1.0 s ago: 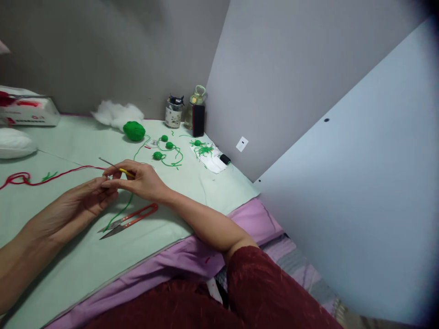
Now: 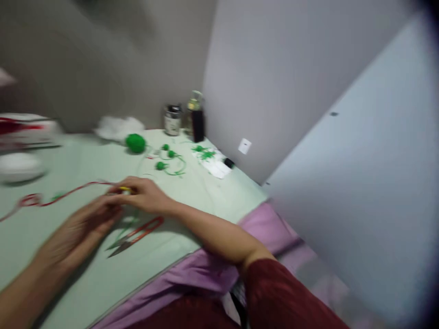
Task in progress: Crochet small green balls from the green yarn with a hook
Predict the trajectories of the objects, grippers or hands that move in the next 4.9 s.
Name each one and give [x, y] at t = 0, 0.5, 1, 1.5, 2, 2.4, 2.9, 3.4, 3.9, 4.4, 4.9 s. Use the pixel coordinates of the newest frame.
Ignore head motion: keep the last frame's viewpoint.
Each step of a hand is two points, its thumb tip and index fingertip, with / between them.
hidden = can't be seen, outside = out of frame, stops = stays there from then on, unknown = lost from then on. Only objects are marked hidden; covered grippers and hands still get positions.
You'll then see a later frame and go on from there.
tiny white and green yarn piece: hidden hidden hidden hidden hidden hidden hidden [99, 194] [101, 195] [104, 199] [106, 189]
right hand: [102, 201]/[102, 198] [93, 202]/[96, 200] [92, 206]/[97, 201] [93, 206]/[98, 201] [88, 211]/[101, 202] [94, 209]/[104, 202] [93, 202]/[102, 198] [98, 195]/[111, 198] [94, 200]/[101, 193] [97, 204]/[100, 199] [110, 191]/[117, 191]

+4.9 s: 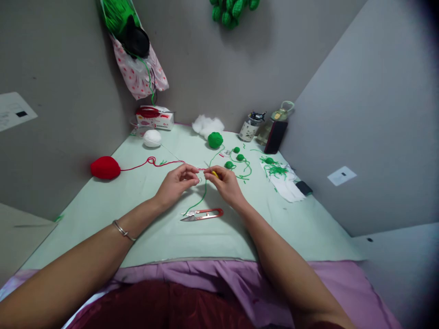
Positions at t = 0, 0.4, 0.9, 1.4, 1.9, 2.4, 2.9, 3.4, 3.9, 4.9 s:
yellow-handled crochet hook: [214, 173] [210, 170] [212, 176] [215, 182] [218, 187] stops
red-handled thread snips: [203, 215] [203, 215] [203, 215] [203, 215] [195, 220] [198, 180] [198, 184] [194, 185] [193, 185] [221, 173]
tiny white and green yarn piece: [201, 170] [199, 170] [198, 171] [196, 172] hidden hidden hidden hidden hidden [198, 178]
left hand: [201, 181]/[198, 174] [197, 189]/[199, 177] [194, 188]/[194, 183] [193, 185]/[194, 179] [193, 187]/[193, 180] [193, 187]/[192, 176] [194, 187]/[192, 175] [192, 187]/[190, 178] [194, 188]/[192, 183] [200, 181]/[196, 178]
right hand: [204, 173]/[205, 174] [208, 170]/[204, 175] [195, 167]/[190, 162] [203, 168]/[199, 171] [203, 222]/[199, 218] [198, 185]/[199, 182] [199, 185]/[198, 191] [197, 187]/[195, 188] [196, 190]/[196, 188] [221, 173]/[220, 169]

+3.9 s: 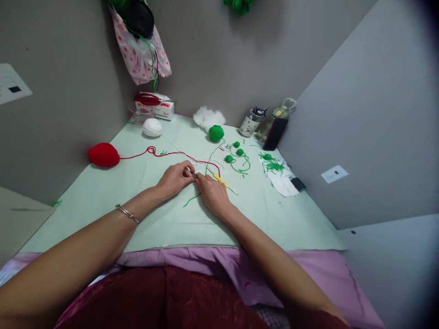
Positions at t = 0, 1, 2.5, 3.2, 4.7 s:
red-handled thread snips: [195, 176] [222, 165] [227, 167] [211, 179] [218, 189]
tiny white and green yarn piece: hidden [200, 170] [202, 171] [201, 169] [206, 177]
left hand: [195, 179]/[193, 174] [202, 172]/[197, 169] [206, 173]/[199, 166] [204, 171]/[199, 163] [207, 180]/[202, 176]
right hand: [197, 181]/[196, 179] [222, 166]/[220, 162] [228, 163]/[219, 169] [209, 173]/[203, 185] [212, 179]/[208, 192]

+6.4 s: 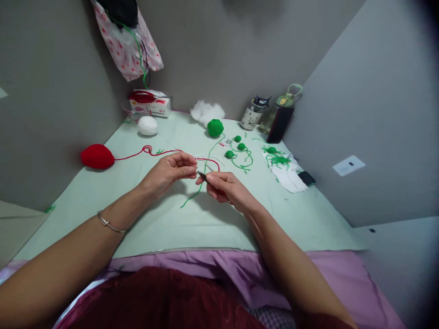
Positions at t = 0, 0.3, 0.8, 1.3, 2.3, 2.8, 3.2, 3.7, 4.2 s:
red-handled thread snips: [208, 181] [208, 183] [211, 194] [217, 172] [214, 178] [216, 170] [219, 169] [214, 176] [215, 175]
tiny white and green yarn piece: [197, 170] [197, 172] [197, 181] [201, 170] [206, 182] [206, 169] [206, 171] [205, 173] [203, 175]
left hand: [198, 170]/[195, 165] [199, 173]/[196, 169] [201, 180]/[197, 176] [202, 171]/[197, 168] [208, 175]/[203, 176] [204, 166]/[198, 170] [201, 168]/[198, 164] [205, 175]/[201, 172] [205, 170]/[201, 174]
right hand: [206, 175]/[197, 185] [206, 177]/[198, 189] [206, 182]/[197, 198] [202, 177]/[205, 174] [209, 178]/[207, 179] [217, 163]/[207, 173] [206, 172]/[209, 175] [204, 178]/[200, 177] [207, 176]/[204, 176]

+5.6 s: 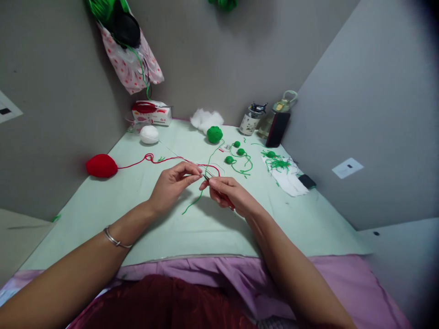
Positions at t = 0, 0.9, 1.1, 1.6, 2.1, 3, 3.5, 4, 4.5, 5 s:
red-handled thread snips: [211, 184] [211, 184] [211, 184] [217, 191] [214, 188] [212, 187] [216, 196] [225, 180] [222, 179] [231, 175]
tiny white and green yarn piece: [202, 175] [202, 178] [202, 178] [203, 179] [201, 177] [203, 179] [203, 183] [206, 177] [207, 184] [203, 179]
left hand: [202, 176]/[199, 178] [202, 179]/[200, 181] [202, 179]/[201, 181] [200, 180]/[200, 182] [199, 178]/[199, 181] [200, 180]/[200, 185] [201, 184]/[202, 189] [202, 178]/[199, 180] [207, 180]/[205, 186] [203, 178]/[201, 182]
right hand: [207, 179]/[201, 192] [207, 179]/[201, 193] [207, 180]/[201, 193] [208, 181]/[203, 196] [209, 176]/[199, 191] [207, 181]/[203, 193] [208, 185]/[204, 197] [212, 177]/[209, 182] [209, 182]/[209, 184] [222, 176]/[221, 178]

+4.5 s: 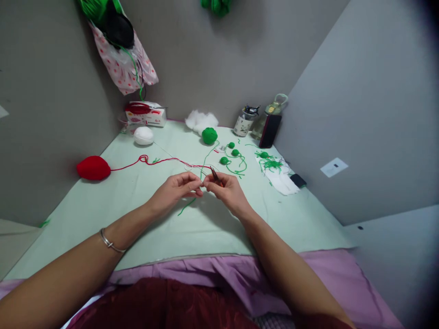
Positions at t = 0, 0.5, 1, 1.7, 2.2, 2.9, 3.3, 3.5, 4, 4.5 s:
yellow-handled crochet hook: [216, 182] [216, 182] [216, 182] [226, 182] [239, 197] [248, 205] [251, 205] [258, 207] [261, 206] [242, 210]
red-handled thread snips: [217, 179] [226, 176] [266, 196] stops
green working yarn strand: [192, 200] [192, 200] [192, 200] [221, 175] [220, 178] [220, 178] [223, 180] [206, 146] [184, 155] [178, 177]
tiny white and green yarn piece: [203, 185] [199, 180] [197, 184] [200, 180] [203, 182] [226, 205] [230, 208] [234, 210] [235, 206] [218, 210]
left hand: [202, 181]/[201, 187] [199, 179]/[197, 183] [197, 174]/[194, 181] [199, 178]/[198, 182] [205, 182]/[203, 186] [221, 198]/[218, 202] [224, 173]/[226, 166] [201, 122]/[205, 120] [206, 183]/[204, 189] [207, 205]/[211, 211]
right hand: [204, 183]/[205, 185] [218, 176]/[217, 179] [230, 187]/[229, 188] [218, 180]/[217, 187] [228, 206]/[221, 209] [227, 204]/[229, 210] [231, 206]/[232, 212] [237, 207]/[236, 212] [237, 204]/[234, 206] [219, 208]/[219, 213]

